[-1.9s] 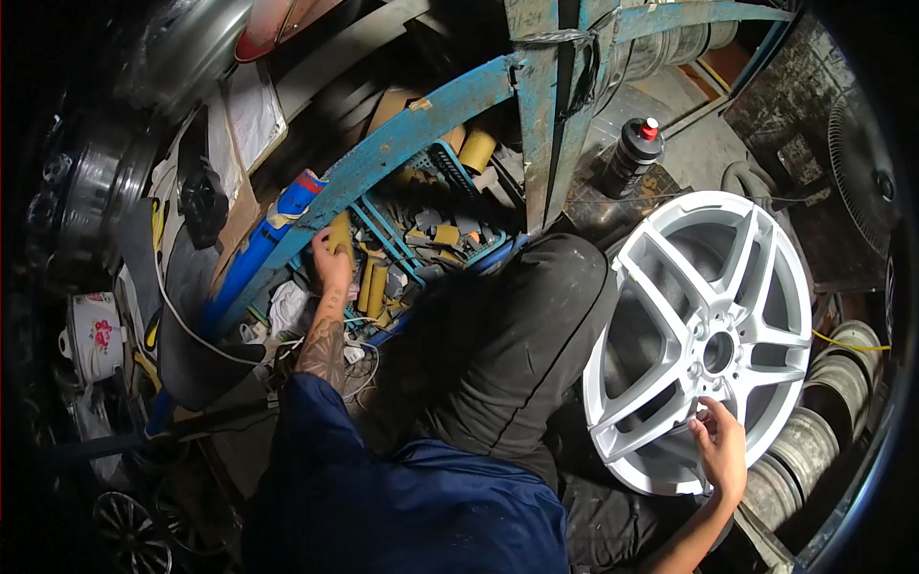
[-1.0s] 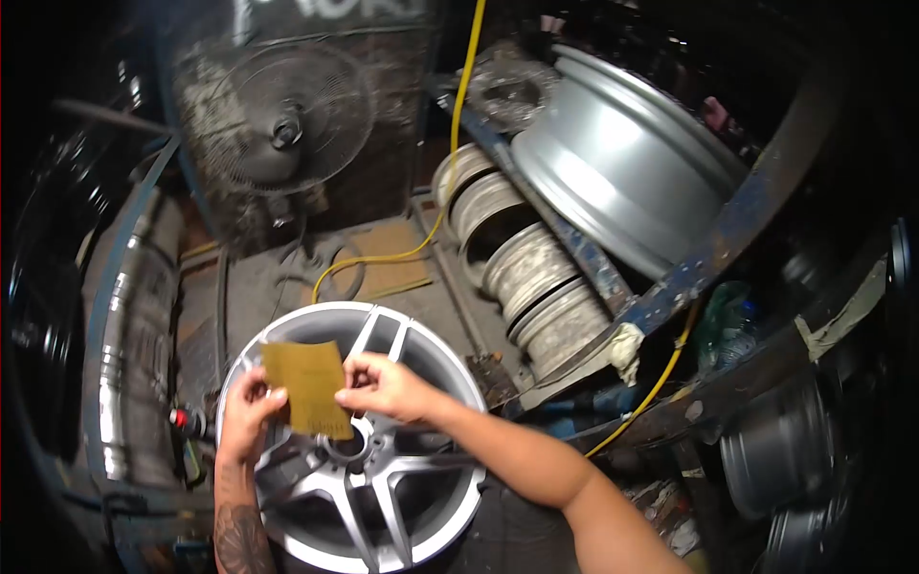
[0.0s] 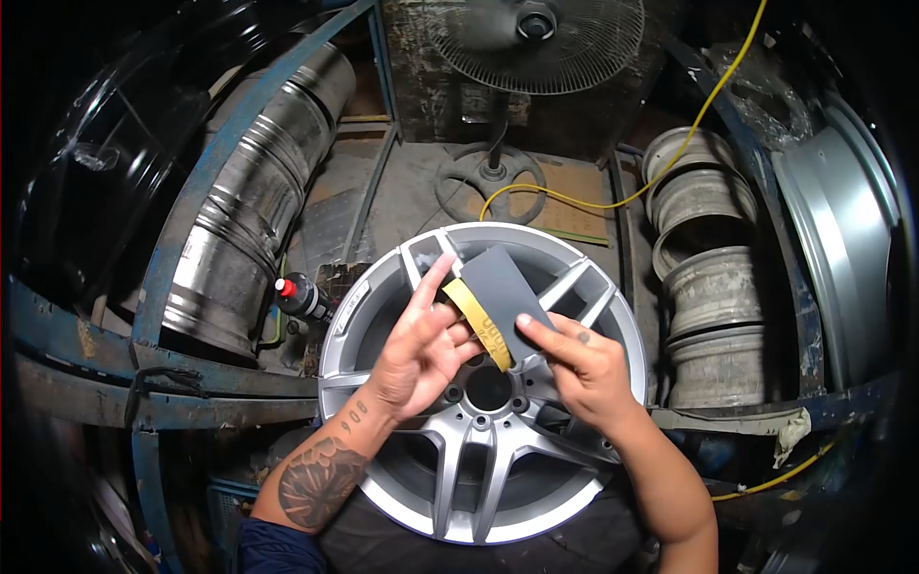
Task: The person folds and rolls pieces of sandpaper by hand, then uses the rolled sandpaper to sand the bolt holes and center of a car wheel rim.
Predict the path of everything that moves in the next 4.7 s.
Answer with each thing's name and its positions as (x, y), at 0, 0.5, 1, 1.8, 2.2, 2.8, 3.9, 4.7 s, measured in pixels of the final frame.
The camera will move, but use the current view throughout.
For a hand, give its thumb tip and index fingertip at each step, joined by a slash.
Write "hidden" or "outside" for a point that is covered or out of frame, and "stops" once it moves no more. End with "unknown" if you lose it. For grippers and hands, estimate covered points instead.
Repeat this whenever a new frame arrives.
gray sandpaper with yellow backing: (497, 303) (492, 366) (500, 380) (499, 384) (497, 360) (493, 376) (499, 410) (491, 380)
left hand: (440, 309)/(454, 260) (485, 342)/(485, 296) (489, 352)/(494, 312) (485, 355)/(491, 344) (475, 335)/(480, 323) (479, 335)/(479, 339) (490, 353)/(488, 359) (513, 405)/(489, 295)
right hand: (549, 351)/(522, 318) (535, 353)/(532, 299) (524, 361)/(520, 338) (519, 362)/(522, 368) (518, 357)/(530, 362) (499, 377)/(515, 382) (494, 378)/(502, 379) (520, 385)/(511, 368)

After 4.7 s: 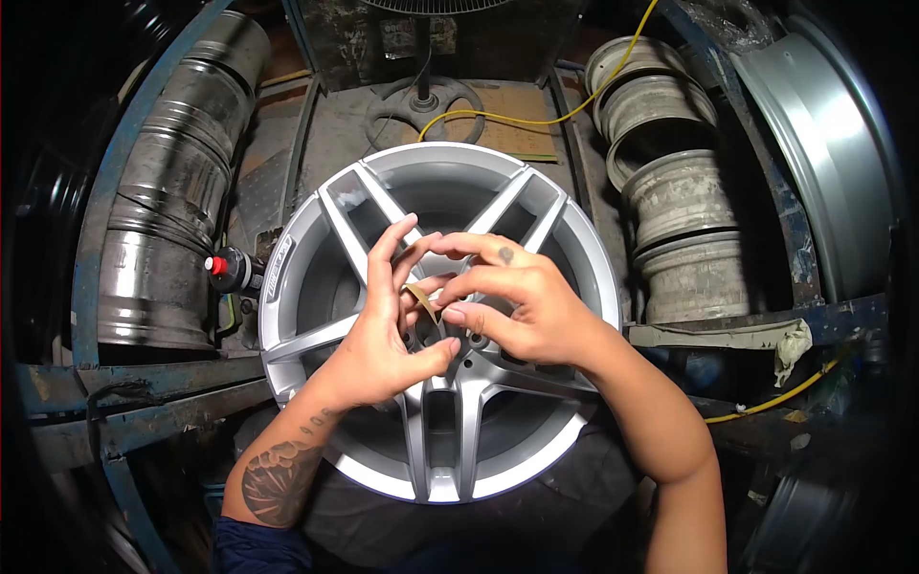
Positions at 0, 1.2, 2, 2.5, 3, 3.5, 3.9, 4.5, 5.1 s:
gray sandpaper with yellow backing: (422, 317) (454, 350) (360, 275) (442, 357) (425, 375) (433, 379) (457, 307) (489, 246) (451, 253)
left hand: (455, 343)/(406, 216) (429, 269)/(430, 272) (354, 219)/(340, 227) (438, 293)/(420, 302) (360, 282)/(418, 247) (353, 283)/(419, 247) (459, 320)/(453, 272) (440, 300)/(430, 250) (418, 280)/(395, 249)
right hand: (456, 317)/(442, 298) (462, 274)/(454, 261) (545, 180)/(549, 176) (439, 293)/(453, 268) (418, 328)/(423, 301) (424, 326)/(422, 306) (470, 260)/(471, 253) (512, 205)/(512, 208) (508, 204)/(495, 215)

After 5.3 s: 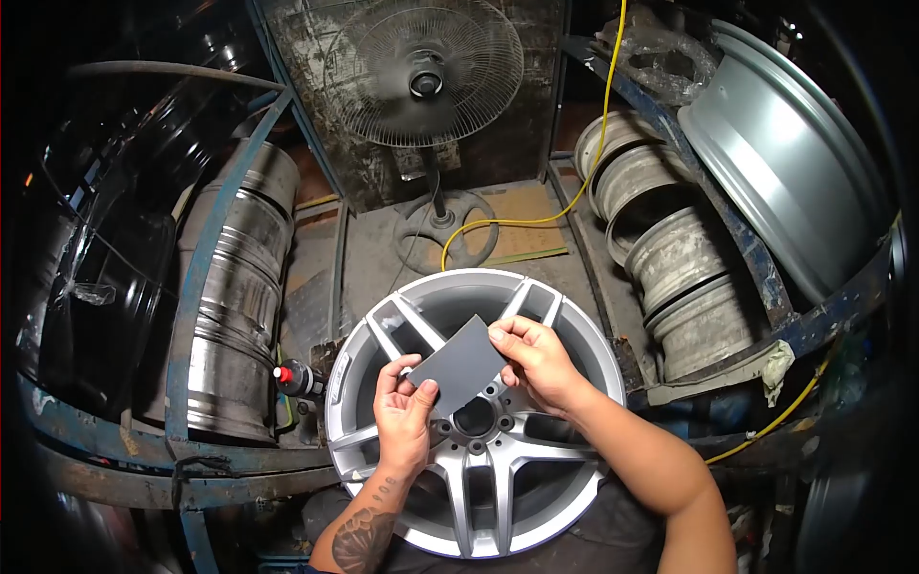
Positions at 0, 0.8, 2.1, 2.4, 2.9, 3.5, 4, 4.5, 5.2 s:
gray sandpaper with yellow backing: (458, 366) (455, 391) (462, 422) (453, 396) (447, 392) (451, 420) (446, 420) (447, 400) (471, 416)
left hand: (432, 383)/(414, 358) (436, 382)/(443, 375) (449, 411)/(435, 406) (444, 386)/(428, 384) (435, 384)/(425, 381) (445, 385)/(442, 389) (444, 383)/(442, 380) (449, 393)/(432, 368) (461, 396)/(464, 380)
right hand: (493, 332)/(486, 339) (476, 357)/(468, 366) (471, 398)/(470, 398) (462, 380)/(458, 391) (457, 379)/(452, 389) (454, 407)/(457, 407) (456, 419)/(489, 424) (458, 400)/(476, 398) (470, 390)/(469, 392)

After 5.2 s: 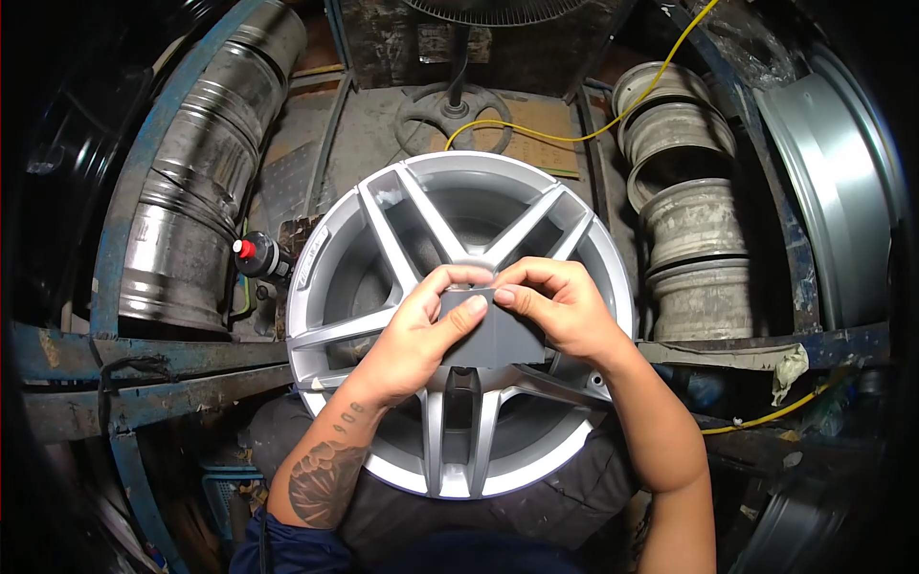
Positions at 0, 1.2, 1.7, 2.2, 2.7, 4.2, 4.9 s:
gray sandpaper with yellow backing: (492, 330) (475, 305) (479, 306) (475, 294) (657, 228) (467, 338) (458, 347)
left hand: (490, 302)/(490, 281) (468, 266)/(468, 271) (470, 267)/(471, 271) (465, 260)/(461, 269) (344, 209)/(348, 220) (432, 286)/(492, 301) (423, 288)/(487, 301)
right hand: (497, 295)/(492, 298) (479, 262)/(476, 260) (481, 264)/(473, 262) (476, 253)/(468, 258) (673, 196)/(669, 197) (473, 380)/(460, 296) (477, 382)/(457, 315)

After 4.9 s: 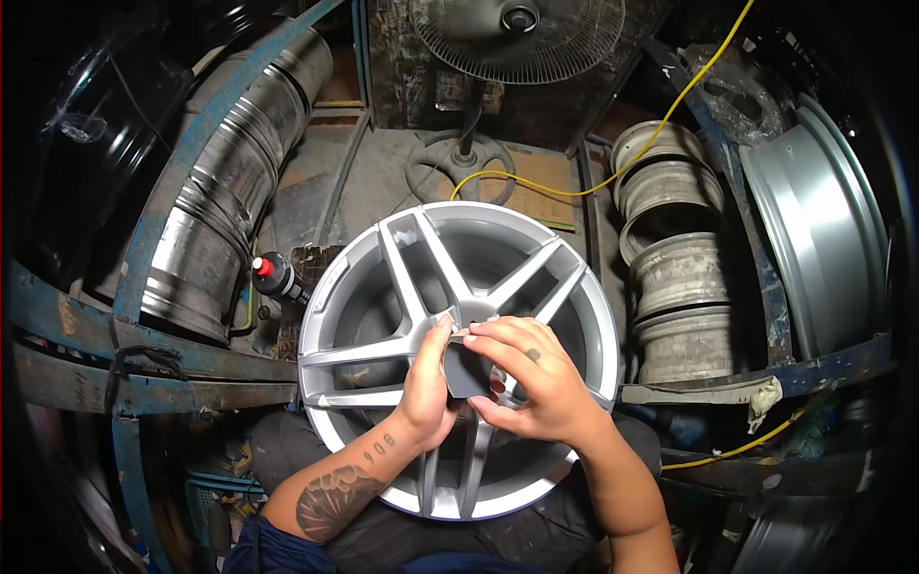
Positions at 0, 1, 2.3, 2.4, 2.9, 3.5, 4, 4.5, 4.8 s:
gray sandpaper with yellow backing: (467, 370) (474, 373) (515, 355) (523, 345) (545, 326) (507, 371) (511, 379) (499, 379) (509, 383)
left hand: (439, 319)/(492, 334) (452, 329)/(488, 333) (501, 356)/(469, 293) (470, 336)/(461, 299) (474, 334)/(484, 334) (482, 339)/(475, 326) (481, 348)/(484, 342) (484, 346)/(486, 343) (489, 347)/(479, 313)
right hand: (481, 401)/(471, 341) (478, 405)/(475, 348) (514, 381)/(510, 328) (524, 370)/(519, 321) (554, 336)/(549, 314) (521, 355)/(519, 338) (524, 352)/(518, 343) (509, 356)/(506, 343) (522, 355)/(518, 347)

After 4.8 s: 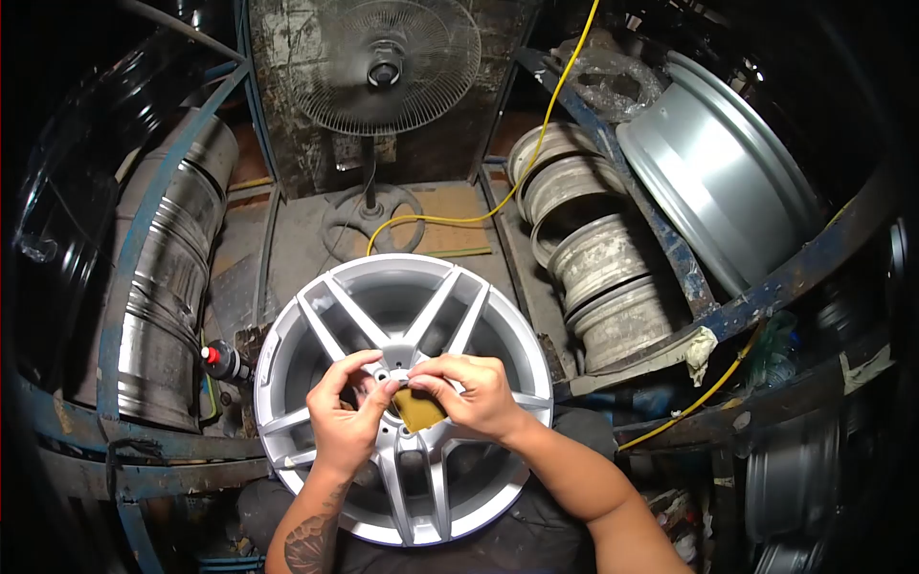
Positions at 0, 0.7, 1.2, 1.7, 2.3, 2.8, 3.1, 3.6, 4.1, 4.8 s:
gray sandpaper with yellow backing: (418, 406) (414, 409) (422, 410) (418, 409) (423, 414) (421, 419) (421, 411) (414, 404) (413, 403) (391, 401)
left hand: (392, 381)/(377, 355) (390, 381)/(393, 383) (392, 386)/(395, 385) (394, 388)/(392, 386) (400, 393)/(397, 389) (387, 388)/(388, 392) (396, 391)/(393, 389) (397, 394)/(389, 392) (393, 390)/(387, 384) (390, 394)/(380, 372)
right hand: (421, 381)/(416, 375) (418, 385)/(410, 377) (419, 384)/(416, 378) (418, 387)/(414, 379) (421, 389)/(413, 384) (420, 390)/(417, 386) (425, 392)/(419, 382) (415, 385)/(409, 381) (417, 391)/(405, 380) (405, 400)/(399, 388)

